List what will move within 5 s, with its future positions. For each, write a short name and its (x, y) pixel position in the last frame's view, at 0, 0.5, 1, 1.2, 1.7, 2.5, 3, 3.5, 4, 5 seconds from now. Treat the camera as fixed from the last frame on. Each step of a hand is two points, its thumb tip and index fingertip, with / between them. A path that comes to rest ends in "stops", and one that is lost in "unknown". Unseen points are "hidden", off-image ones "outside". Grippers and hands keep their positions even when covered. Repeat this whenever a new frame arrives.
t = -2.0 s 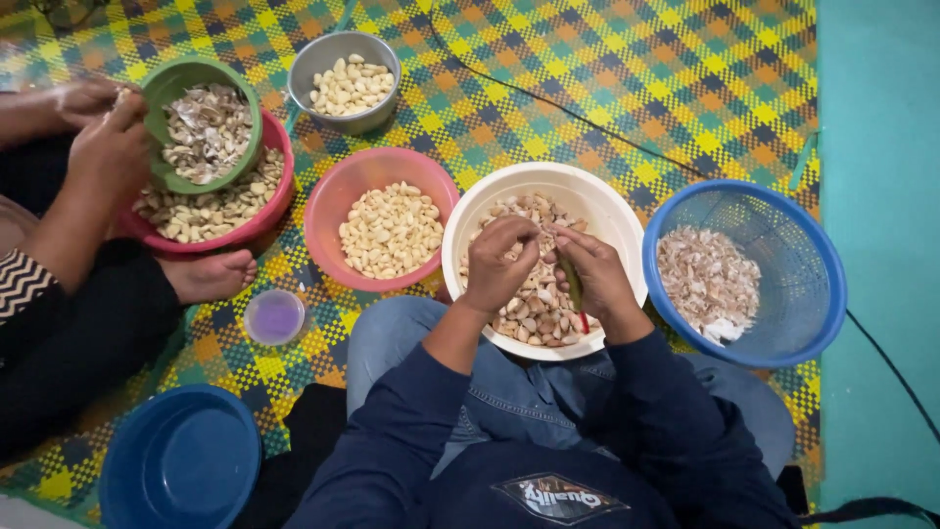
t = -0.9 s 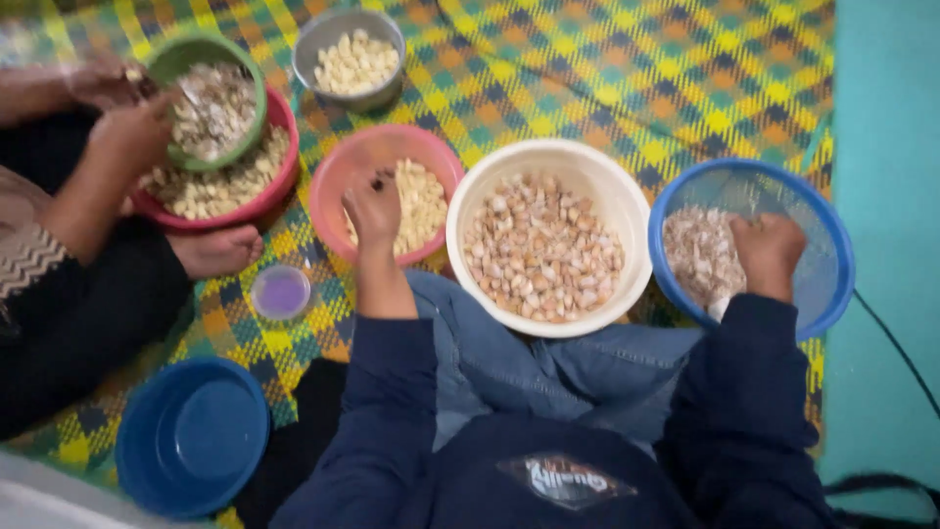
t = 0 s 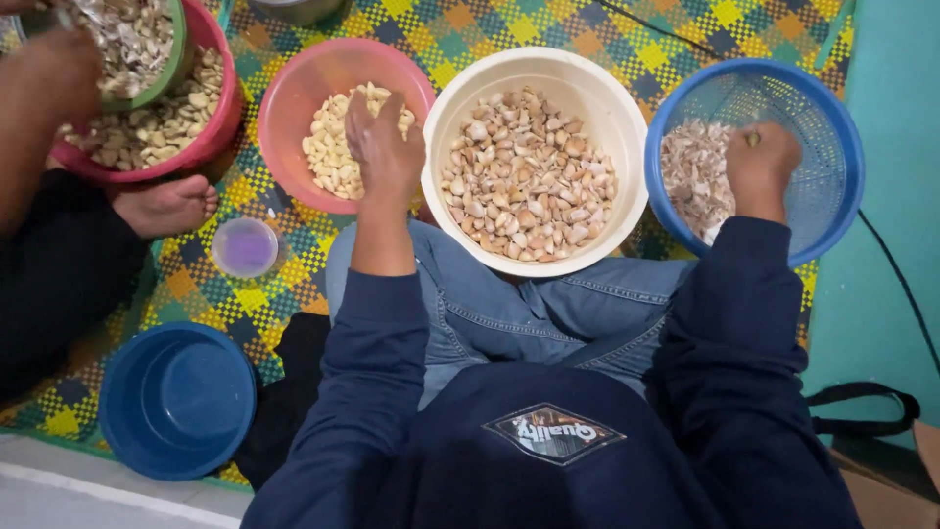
small knife with green and red handle: (754, 140) (676, 171) (605, 200) hidden hidden hidden hidden (573, 201) (574, 224) hidden
garlic clove: hidden hidden hidden hidden hidden hidden hidden (534, 141) (540, 153) (529, 165)
left hand: (414, 129)/(404, 99) (442, 135)/(431, 103) (451, 142)/(439, 107) (466, 145)/(455, 108) (523, 164)/(518, 133) (521, 164)/(517, 136) (521, 161)/(522, 134) (532, 152)/(526, 135) (532, 161)/(529, 140) (521, 164)/(518, 152)
right hand: (741, 136)/(750, 131) (623, 150)/(619, 132) (545, 176)/(543, 174) (543, 173)/(543, 169) (532, 168)/(537, 161) (542, 159)/(544, 151) (536, 141)/(541, 138) (537, 145)/(545, 140) (560, 154)/(550, 147) (550, 195)/(541, 166)

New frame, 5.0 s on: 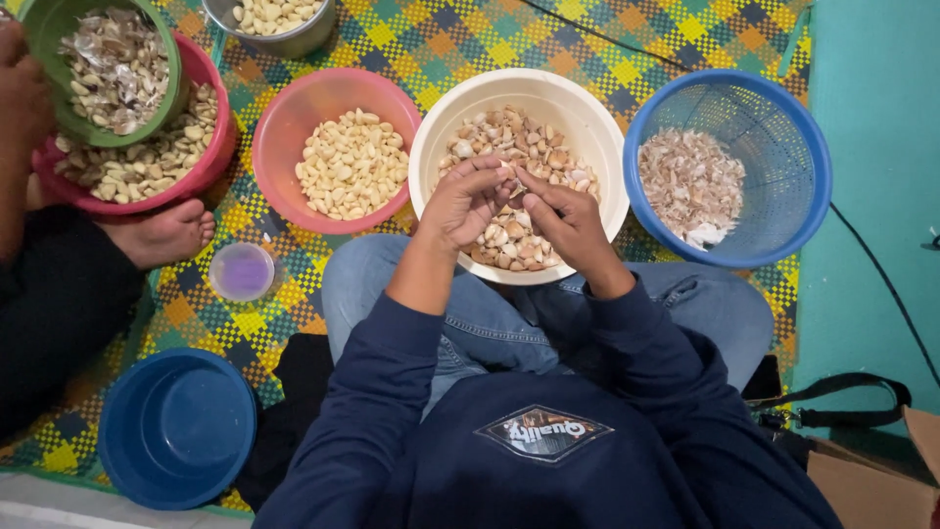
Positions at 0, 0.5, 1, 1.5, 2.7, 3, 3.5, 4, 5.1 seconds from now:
right hand: (529, 199)/(519, 172) (524, 201)/(514, 173) (522, 203)/(514, 178) (521, 205)/(514, 181) (532, 190)/(525, 174) (553, 172)/(547, 157) (527, 194)/(524, 169) stops

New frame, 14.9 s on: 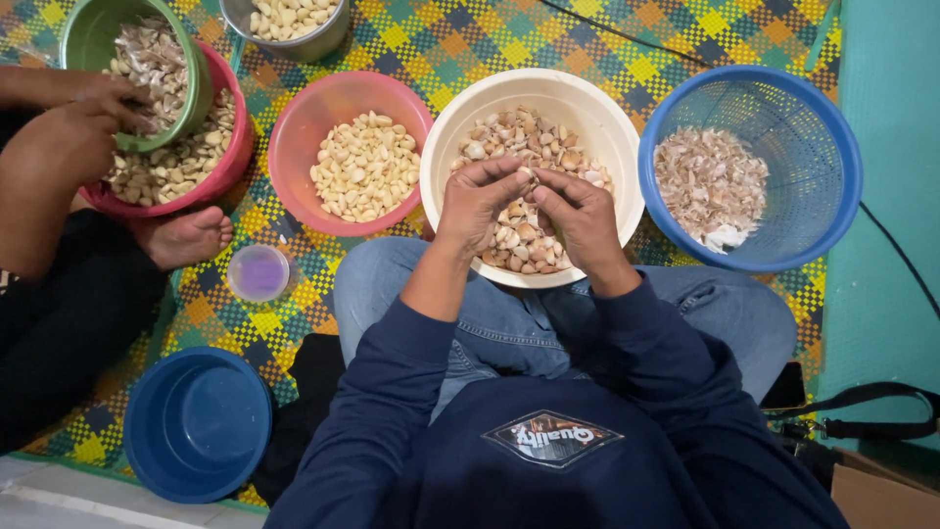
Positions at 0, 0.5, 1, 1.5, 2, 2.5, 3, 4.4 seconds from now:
piece of papery garlic skin: hidden hidden hidden hidden (539, 191) (717, 91) hidden hidden
right hand: (538, 192)/(537, 170) (547, 199)/(538, 179) (538, 205)/(535, 176) (539, 201)/(534, 178) (547, 193)/(543, 171) (725, 121)/(719, 95) (745, 144)/(753, 163) (555, 200)/(552, 179)

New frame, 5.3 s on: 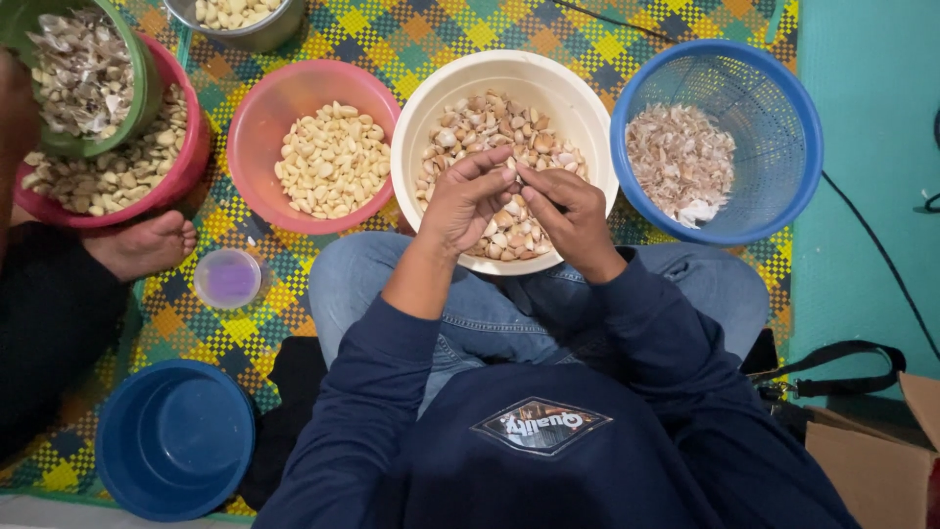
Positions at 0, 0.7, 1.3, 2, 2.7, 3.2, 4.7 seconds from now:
left hand: (507, 174)/(505, 151) (514, 182)/(516, 159) (514, 177)/(514, 163) (516, 178)/(518, 166) (519, 180)/(517, 169) (523, 181)/(517, 169) (415, 155)/(416, 144)
right hand: (524, 192)/(521, 168) (553, 178)/(548, 153) (540, 186)/(537, 161) (547, 178)/(547, 151) (540, 190)/(532, 162) (532, 183)/(528, 161) (660, 134)/(661, 113)

